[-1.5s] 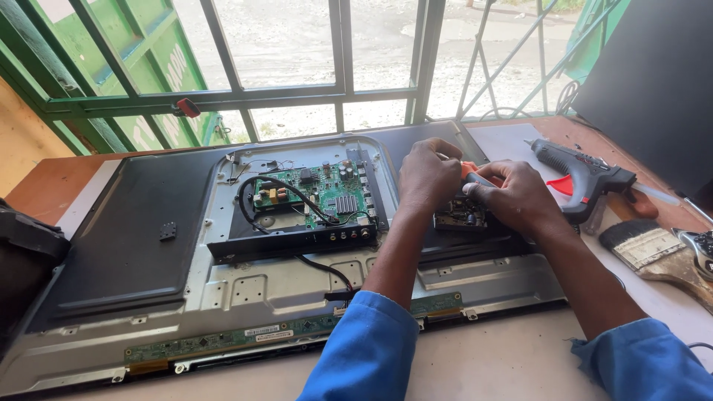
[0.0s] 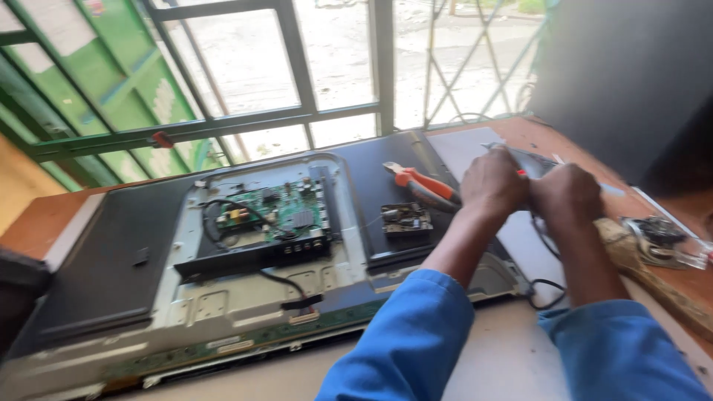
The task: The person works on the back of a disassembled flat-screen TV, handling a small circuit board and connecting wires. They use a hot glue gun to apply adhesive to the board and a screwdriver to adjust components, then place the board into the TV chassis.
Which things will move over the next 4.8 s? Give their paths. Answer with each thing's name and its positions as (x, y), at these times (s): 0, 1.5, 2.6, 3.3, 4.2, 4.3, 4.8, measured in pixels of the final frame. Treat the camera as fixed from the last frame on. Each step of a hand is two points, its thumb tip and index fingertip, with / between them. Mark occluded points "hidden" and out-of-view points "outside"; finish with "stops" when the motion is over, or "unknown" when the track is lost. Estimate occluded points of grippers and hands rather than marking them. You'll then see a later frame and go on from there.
black hot glue gun: (535, 167) (214, 277) (279, 273) (277, 277) (273, 282) (278, 279) (286, 279)
left hand: (516, 180)/(509, 170) (183, 257)/(182, 255) (191, 272)/(197, 268) (178, 265)/(190, 253) (177, 265)/(185, 256) stops
right hand: (522, 185)/(557, 190) (231, 334)/(253, 283) (305, 309)/(296, 294) (314, 302)/(288, 266) (303, 306)/(287, 273) (308, 304)/(292, 274) (314, 300)/(299, 267)

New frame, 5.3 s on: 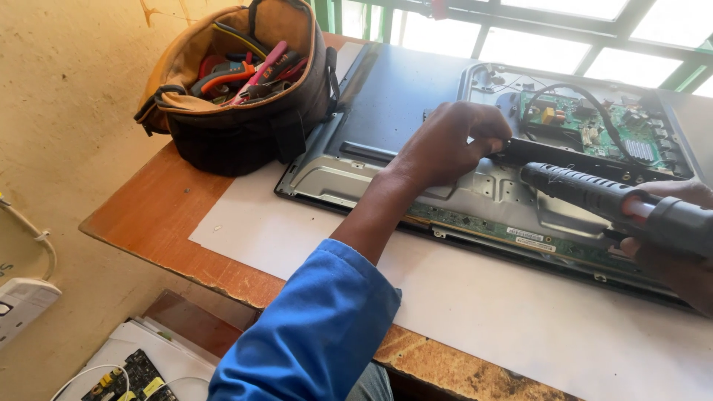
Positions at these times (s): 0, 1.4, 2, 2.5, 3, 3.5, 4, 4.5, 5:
black hot glue gun: (626, 206) (625, 205) (645, 202) outside outside outside outside outside hidden
left hand: (496, 145)/(512, 141) (494, 145)/(509, 140) (491, 145)/(506, 142) outside outside outside outside outside (545, 126)/(565, 115)
right hand: (633, 242)/(633, 201) (624, 248)/(625, 207) (642, 246)/(649, 200) outside outside outside outside outside (564, 132)/(558, 136)

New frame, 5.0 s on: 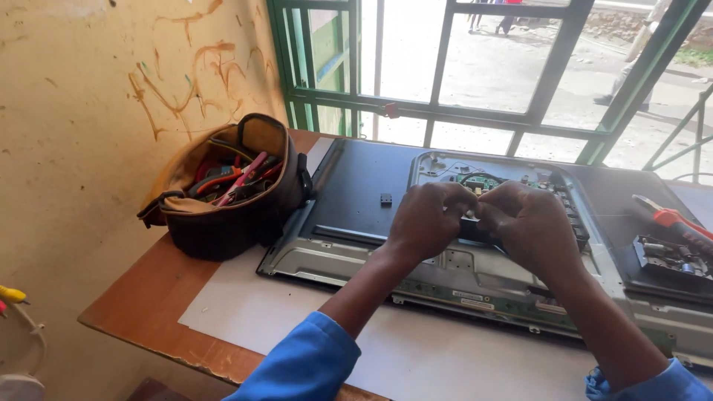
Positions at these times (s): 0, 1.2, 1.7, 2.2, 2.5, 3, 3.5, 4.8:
left hand: (465, 203)/(479, 195) (430, 218)/(438, 212) (435, 220)/(441, 215) (436, 217)/(440, 212) (430, 214)/(439, 210) (435, 216)/(441, 211) (434, 217)/(441, 211) (434, 226)/(438, 220)
right hand: (480, 207)/(478, 210) (437, 246)/(431, 245) (456, 247)/(450, 242) (461, 247)/(461, 234) (463, 243)/(459, 233) (461, 243)/(462, 227) (460, 242)/(459, 211) (476, 230)/(457, 217)

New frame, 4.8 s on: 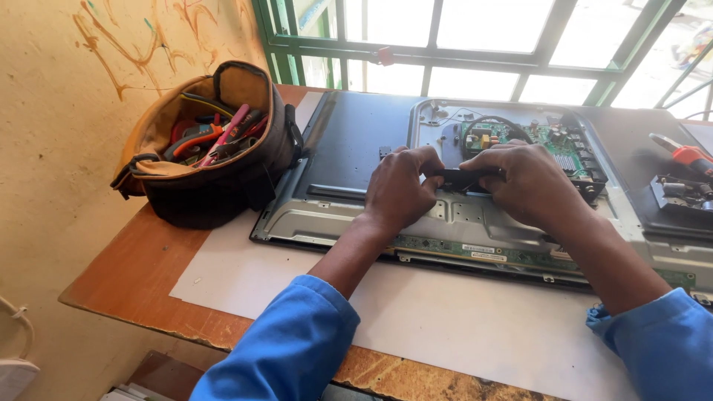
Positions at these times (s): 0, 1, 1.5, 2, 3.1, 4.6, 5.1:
left hand: (437, 180)/(442, 173) (434, 176)/(448, 153) (430, 174)/(456, 161) (453, 167)/(460, 168) (474, 158)/(466, 160) (474, 179)/(471, 170) (468, 180)/(477, 166)
right hand: (483, 181)/(462, 169) (487, 194)/(475, 192) (560, 160)/(541, 172) (482, 183)/(478, 184) (621, 162)/(620, 160) (623, 168)/(609, 165) (608, 198)/(598, 186)

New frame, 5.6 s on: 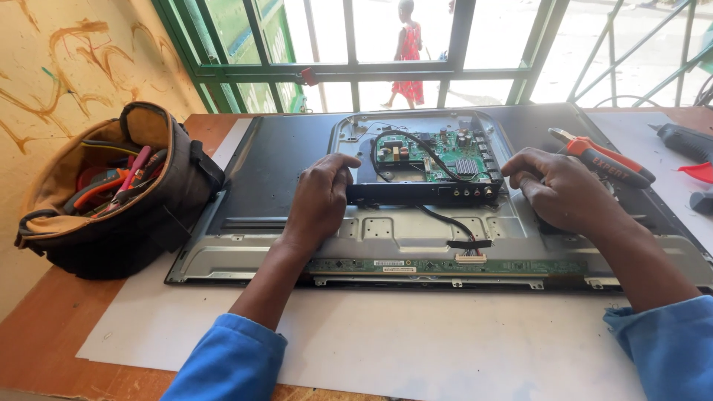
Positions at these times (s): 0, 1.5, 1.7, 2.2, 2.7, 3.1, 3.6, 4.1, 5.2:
left hand: (343, 171)/(360, 164) (371, 201)/(378, 208) (358, 194)/(362, 204) (359, 199)/(358, 208) (358, 177)/(365, 183) (335, 163)/(340, 176) (334, 160)/(338, 147) (370, 203)/(369, 186) (368, 204)/(367, 191)
right hand: (521, 178)/(504, 180) (511, 167)/(505, 171) (500, 170)/(494, 166) (471, 200)/(465, 185) (509, 161)/(490, 154) (508, 156)/(493, 145) (506, 155)/(509, 166) (518, 154)/(515, 172) (527, 194)/(527, 203)

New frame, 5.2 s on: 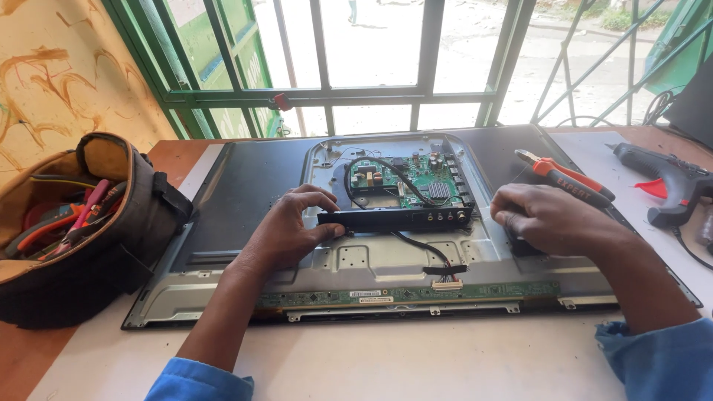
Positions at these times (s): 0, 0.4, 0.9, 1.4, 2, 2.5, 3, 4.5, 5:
left hand: (342, 228)/(340, 216) (341, 227)/(340, 214) (426, 223)/(430, 202) (487, 224)/(490, 224) (478, 197)/(476, 189) (459, 146)/(449, 162) (347, 91)/(350, 103) (477, 179)/(470, 168) (492, 177)/(491, 175)
right hand: (498, 214)/(499, 222) (493, 217)/(492, 217) (496, 199)/(496, 210) (510, 198)/(513, 212) (504, 193)/(499, 196) (512, 171)/(506, 184) (552, 137)/(546, 131) (482, 162)/(468, 157) (571, 107)/(555, 103)

